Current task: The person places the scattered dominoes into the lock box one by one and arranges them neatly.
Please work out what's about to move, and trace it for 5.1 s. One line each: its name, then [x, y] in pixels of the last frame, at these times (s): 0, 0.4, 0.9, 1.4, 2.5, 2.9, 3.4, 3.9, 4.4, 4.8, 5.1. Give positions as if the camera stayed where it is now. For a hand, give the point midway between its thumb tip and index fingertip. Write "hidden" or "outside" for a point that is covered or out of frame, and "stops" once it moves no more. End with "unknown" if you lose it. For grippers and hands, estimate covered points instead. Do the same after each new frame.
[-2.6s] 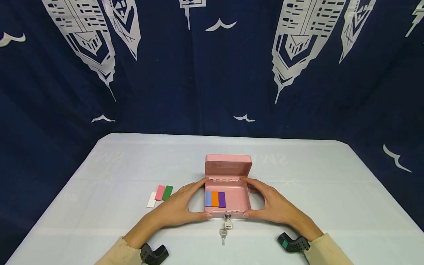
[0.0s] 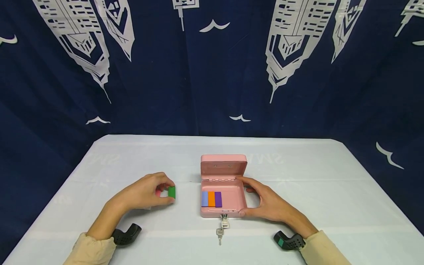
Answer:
green domino: [172, 193] [182, 193] [202, 194] [220, 196] [237, 197] stops
left hand: [178, 194] [188, 196] [208, 197] [226, 200] [246, 199] [247, 199] [247, 198] [247, 198] [246, 197] [244, 193] [242, 192]

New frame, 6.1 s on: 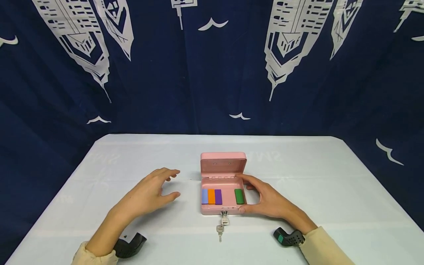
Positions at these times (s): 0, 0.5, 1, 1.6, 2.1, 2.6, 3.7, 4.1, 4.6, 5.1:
pink domino: [157, 194] [157, 194] [157, 194] [165, 188] [182, 187] [201, 187] [228, 193] [231, 195] stops
left hand: [184, 182] [168, 188] [162, 194] [170, 190] [188, 189] [207, 189] [234, 194] [236, 196] stops

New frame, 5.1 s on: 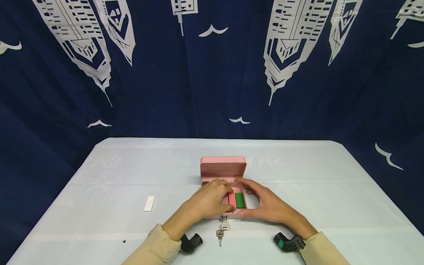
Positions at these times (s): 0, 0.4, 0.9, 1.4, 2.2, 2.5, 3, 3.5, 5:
white domino: [149, 203] [149, 203] [149, 203] [149, 203] [149, 203] [149, 203] [149, 203] [149, 203] [159, 198]
left hand: [237, 201] [238, 201] [237, 201] [234, 196] [215, 195] [202, 195] [180, 193] [167, 192] [167, 199]

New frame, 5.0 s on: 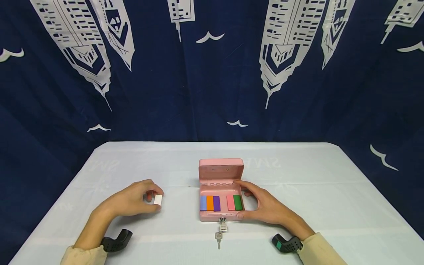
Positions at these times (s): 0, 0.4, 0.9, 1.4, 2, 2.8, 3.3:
white domino: [158, 200] [168, 190] [187, 192] [208, 195] [221, 198] [224, 202] hidden
left hand: [166, 202] [177, 192] [196, 193] [216, 195] [228, 199] [231, 204] unknown

